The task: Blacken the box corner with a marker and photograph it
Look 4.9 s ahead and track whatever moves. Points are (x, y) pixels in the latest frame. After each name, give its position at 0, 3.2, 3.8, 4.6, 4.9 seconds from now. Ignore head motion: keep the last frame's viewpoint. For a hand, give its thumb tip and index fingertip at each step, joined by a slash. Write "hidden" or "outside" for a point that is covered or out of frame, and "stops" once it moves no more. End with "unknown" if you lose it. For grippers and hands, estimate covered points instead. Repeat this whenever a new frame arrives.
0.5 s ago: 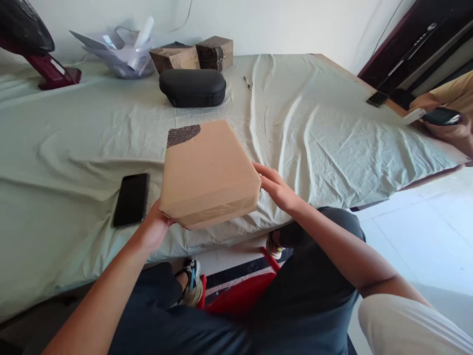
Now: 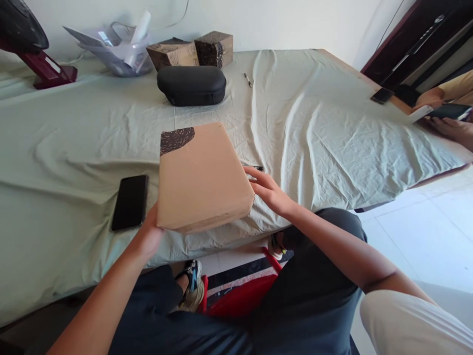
black marker: (257, 169) hidden (254, 168) (248, 168) (255, 153)
left hand: (176, 201)/(185, 195) (179, 238)/(182, 195) (196, 197)/(178, 175) (197, 195)/(182, 178) (199, 195)/(181, 175)

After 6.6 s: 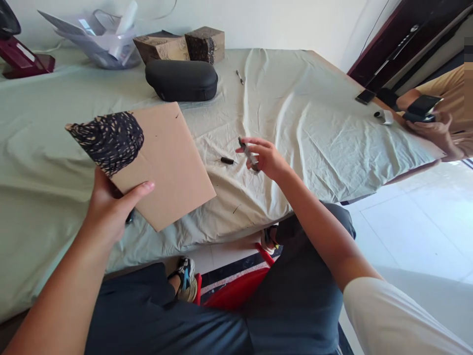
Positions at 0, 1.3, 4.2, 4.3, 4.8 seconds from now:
cardboard box with blackened corner: (152, 161) (164, 165) (193, 162) stops
black marker: (248, 155) (243, 164) (241, 168) stops
black smartphone: (129, 216) (129, 216) (135, 176) (137, 177) (130, 183)
left hand: (157, 187)/(128, 160) (167, 188)/(144, 161) (164, 188)/(60, 131) (165, 189)/(66, 132) (161, 186)/(56, 133)
right hand: (248, 145)/(241, 143) (228, 162)/(227, 160) (208, 202)/(223, 152) (207, 203)/(223, 151) unknown

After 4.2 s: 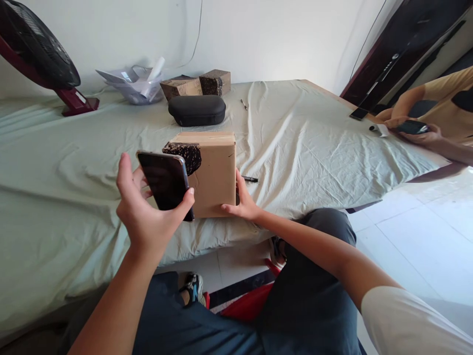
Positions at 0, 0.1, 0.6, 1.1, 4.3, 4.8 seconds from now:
cardboard box with blackened corner: (207, 175) (207, 174) (205, 173) (204, 173) (210, 185) (192, 180)
black smartphone: (166, 184) (168, 185) (163, 189) (140, 205) (148, 197) (148, 197)
left hand: (186, 195)/(123, 152) (187, 195)/(126, 152) (184, 192)/(121, 153) (161, 189)/(139, 196) (198, 210)/(181, 172) (195, 201)/(177, 183)

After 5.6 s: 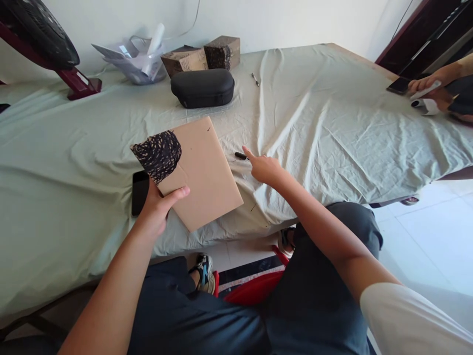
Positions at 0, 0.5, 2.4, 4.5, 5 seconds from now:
cardboard box with blackened corner: (192, 171) (210, 176) hidden (207, 164) hidden
black marker: (251, 157) (272, 145) (258, 162) (264, 167) (264, 167)
left hand: (192, 186)/(174, 168) (210, 189)/(190, 166) unknown
right hand: (252, 167)/(243, 151) (247, 124)/(237, 130) (261, 164)/(255, 163) (228, 211)/(241, 158) unknown

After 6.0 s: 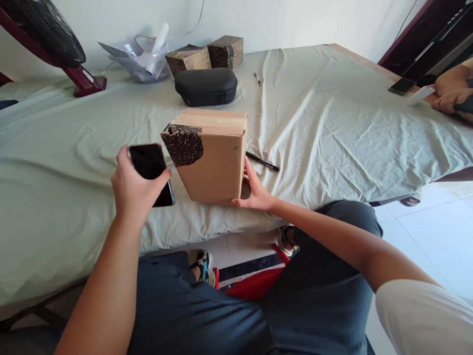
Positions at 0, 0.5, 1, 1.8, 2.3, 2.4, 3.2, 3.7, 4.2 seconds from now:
cardboard box with blackened corner: (208, 156) (209, 155) (222, 159) (227, 140) (228, 165) (227, 166) (216, 165) stops
black smartphone: (152, 175) (148, 180) (146, 185) stops
left hand: (168, 174)/(125, 145) (165, 171)/(148, 171) (188, 168)/(197, 162) (192, 162)/(208, 166) (211, 207)/(206, 164) (198, 210)/(210, 168) (212, 208)/(209, 185) (212, 189)/(201, 172) (214, 176)/(197, 155)
right hand: (230, 205)/(245, 153) (231, 203)/(244, 153) (261, 156)/(234, 160) (251, 181)/(238, 162) (247, 199)/(252, 126) (246, 199)/(250, 129) (246, 193)/(237, 140) (249, 154)/(248, 154) (267, 164)/(255, 146)

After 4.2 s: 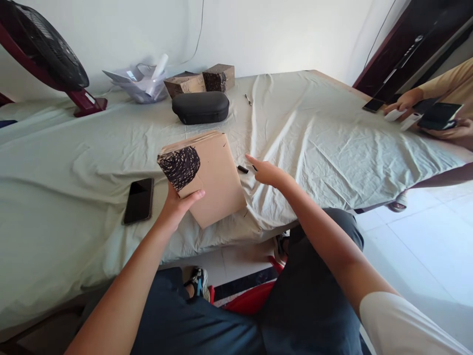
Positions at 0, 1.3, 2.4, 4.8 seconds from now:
cardboard box with blackened corner: (205, 177) (215, 186) (184, 170) (186, 173)
black marker: (256, 169) (238, 189) (256, 177) (254, 174)
left hand: (206, 190)/(190, 170) (216, 193)/(200, 172) (200, 196)/(176, 175) (194, 197)/(168, 172)
right hand: (258, 176)/(246, 160) (217, 182)/(215, 181) (258, 179)/(255, 177) (240, 176)/(240, 162)

